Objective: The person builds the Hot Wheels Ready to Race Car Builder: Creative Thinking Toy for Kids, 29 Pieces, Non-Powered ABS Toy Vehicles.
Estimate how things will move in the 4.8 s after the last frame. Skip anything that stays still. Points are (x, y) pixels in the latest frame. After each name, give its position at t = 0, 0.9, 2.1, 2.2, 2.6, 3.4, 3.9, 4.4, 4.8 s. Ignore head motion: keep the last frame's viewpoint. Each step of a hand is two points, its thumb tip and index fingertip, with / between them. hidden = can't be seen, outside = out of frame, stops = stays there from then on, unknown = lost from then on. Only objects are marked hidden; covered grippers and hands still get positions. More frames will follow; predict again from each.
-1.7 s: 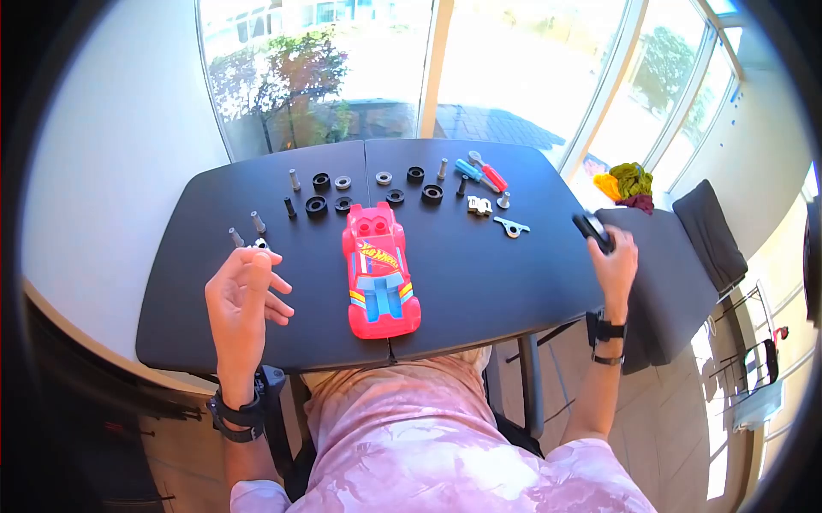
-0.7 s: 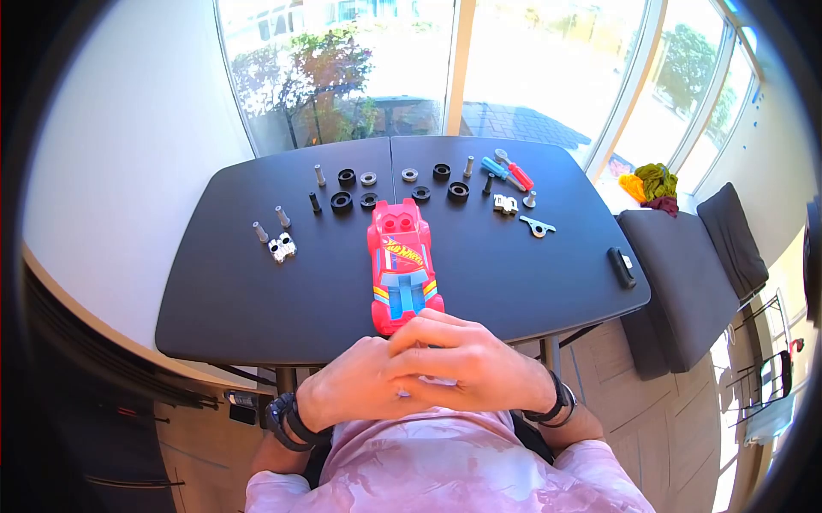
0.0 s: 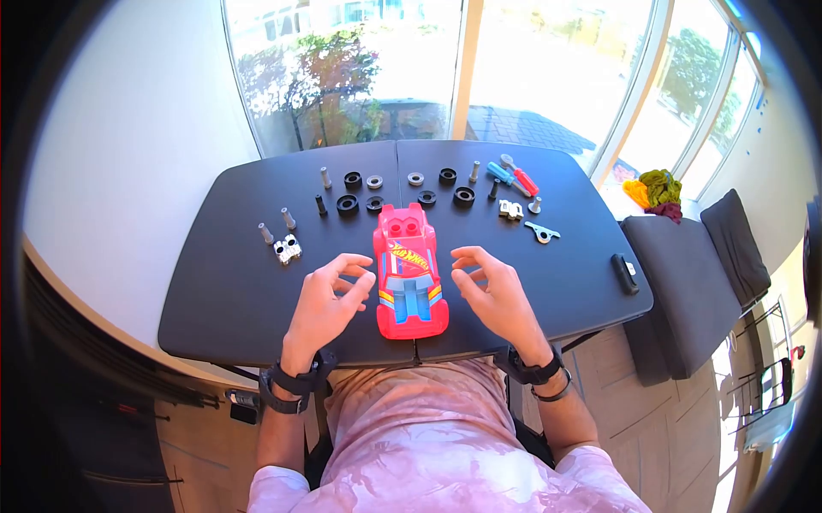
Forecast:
red toy car body: (408, 273) (406, 242) (408, 231) (406, 225) (396, 234) (411, 235) (439, 213) (435, 216) (443, 221)
black toy tire: (347, 205) (347, 205) (347, 205) (347, 205) (347, 205) (347, 205) (347, 205) (347, 208) (364, 226)
left hand: (370, 276)/(370, 261) (369, 261)/(375, 241) (363, 258)/(375, 226) (367, 262)/(370, 225) (319, 253)/(353, 257) (257, 229)/(327, 211) (311, 210)/(308, 200) (344, 219)/(339, 213) (370, 239)/(360, 215)
right hand: (456, 272)/(458, 255) (444, 255)/(435, 249) (450, 259)/(435, 237) (445, 263)/(436, 233) (509, 221)/(481, 232) (448, 283)/(429, 247) (462, 258)/(461, 224) (465, 252)/(451, 231) (476, 251)/(446, 249)

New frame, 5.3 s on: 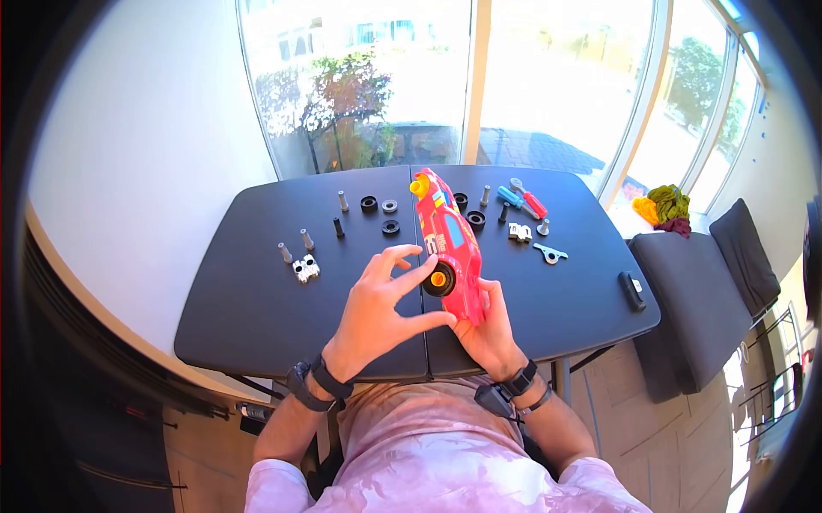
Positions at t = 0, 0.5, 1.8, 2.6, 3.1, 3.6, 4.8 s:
black wheel rim ring: (390, 228) (390, 228) (431, 284) (437, 286) stops
left hand: (448, 312)/(434, 263) (358, 229)/(351, 226) (432, 299)/(433, 263) (438, 302)/(438, 268) (442, 296)/(433, 269) (439, 304)/(447, 267) (438, 302)/(438, 264)

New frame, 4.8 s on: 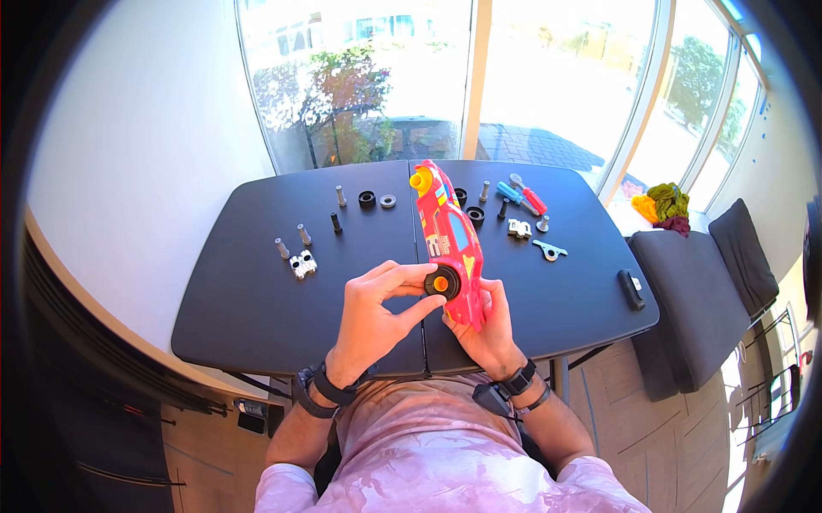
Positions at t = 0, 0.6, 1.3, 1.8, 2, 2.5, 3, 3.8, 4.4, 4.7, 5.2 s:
black toy bolt: (337, 223) (337, 223) (348, 219) (355, 217) (391, 236) (434, 291) stops
left hand: (438, 299)/(438, 262) (439, 304)/(437, 272) (338, 223)/(343, 222) (361, 220)/(365, 205) (388, 250)/(395, 226) (435, 297)/(441, 274) (438, 297)/(434, 260) (440, 303)/(437, 269) (439, 299)/(432, 269) (442, 303)/(436, 275) (437, 297)/(430, 277)

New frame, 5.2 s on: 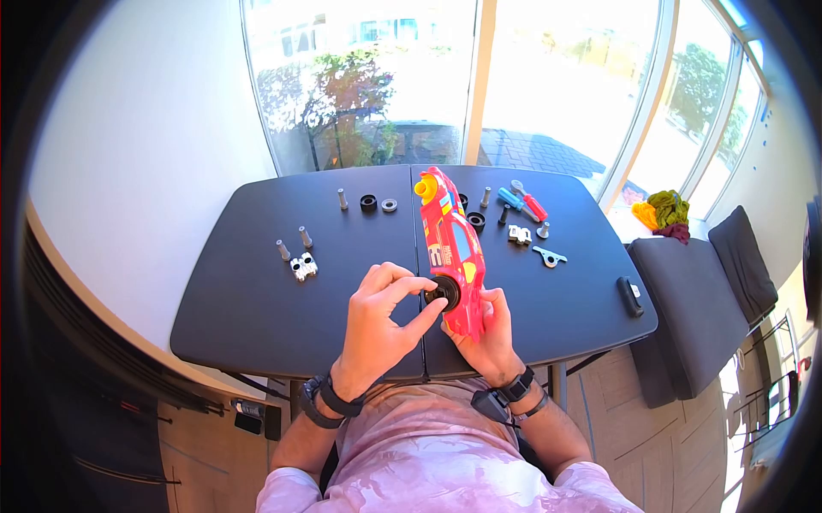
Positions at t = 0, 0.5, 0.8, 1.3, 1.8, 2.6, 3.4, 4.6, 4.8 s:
black toy tire: (369, 204) (369, 204) (368, 204) (366, 204) (393, 172) (431, 187) stops
gray wheel rim ring: (389, 205) (389, 205) (389, 205) (389, 205) (389, 205) (389, 205) (395, 161) (428, 186) (427, 187)
left hand: (437, 302)/(430, 282) (440, 304)/(440, 283) (390, 213)/(390, 196) (364, 213)/(363, 204) (395, 186)/(386, 157) (384, 190)/(387, 183) (399, 173)/(393, 154) (425, 203)/(432, 172) (422, 206)/(431, 173)

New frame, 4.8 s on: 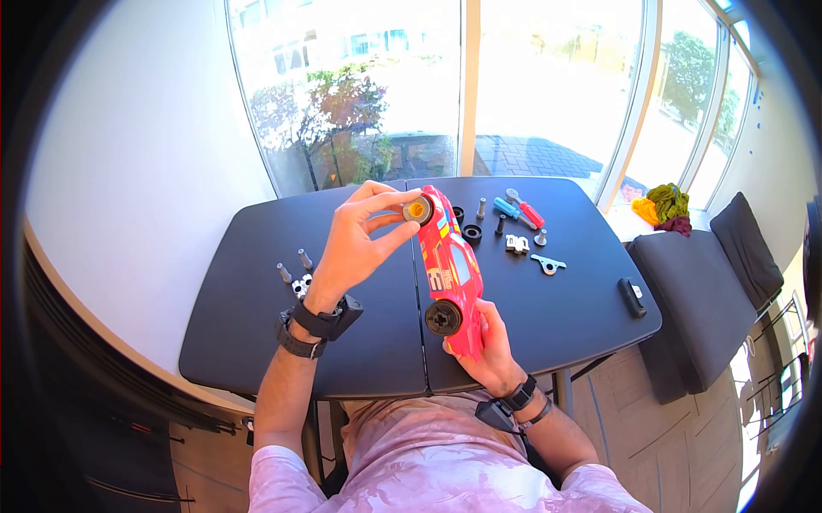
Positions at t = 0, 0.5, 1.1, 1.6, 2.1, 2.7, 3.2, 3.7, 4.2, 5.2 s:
gray toy bolt: hidden hidden hidden (351, 212) (404, 202) (414, 208) stops
left hand: (413, 227)/(420, 194) (411, 234)/(417, 199) (345, 218)/(354, 208) (358, 217)/(357, 213) (395, 208)/(401, 184) (414, 217)/(418, 185) (410, 224)/(412, 198) (398, 215)/(401, 196) (419, 223)/(416, 201) (413, 220)/(408, 197)

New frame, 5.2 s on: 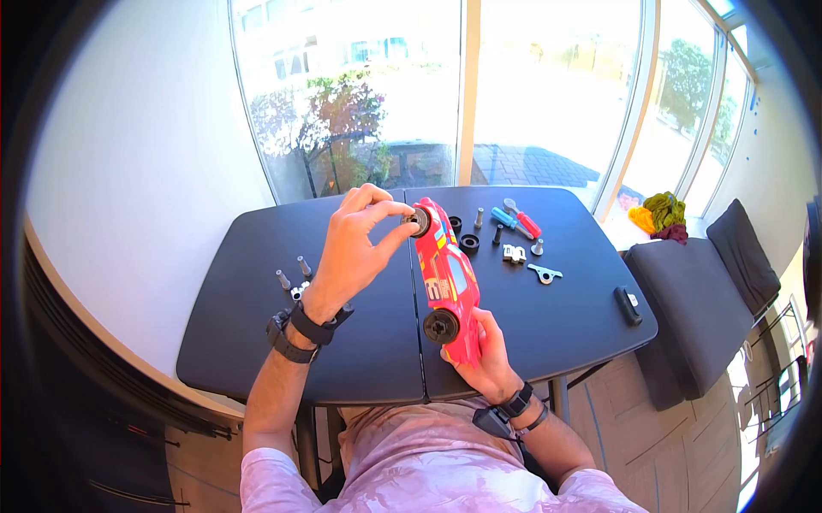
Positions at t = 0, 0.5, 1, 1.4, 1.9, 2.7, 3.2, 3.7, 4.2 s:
red toy car body: (448, 276) (453, 274) (409, 283) (380, 302) (382, 307) (376, 310) stops
black toy tire: (469, 244) (469, 244) (469, 244) (469, 244) (467, 244) (411, 333) stops
left hand: (412, 230)/(408, 206) (410, 273)/(391, 275) (398, 295)/(392, 274) (344, 306)/(383, 297) (349, 311)/(387, 304) (344, 302)/(385, 298) stops
right hand: (474, 306)/(448, 309) (477, 305)/(450, 306) (445, 310)/(442, 282) (458, 271)/(452, 256) (469, 245)/(470, 235) (414, 351)/(404, 308) (408, 363)/(404, 316) (439, 291)/(466, 307) (442, 245)/(438, 238)

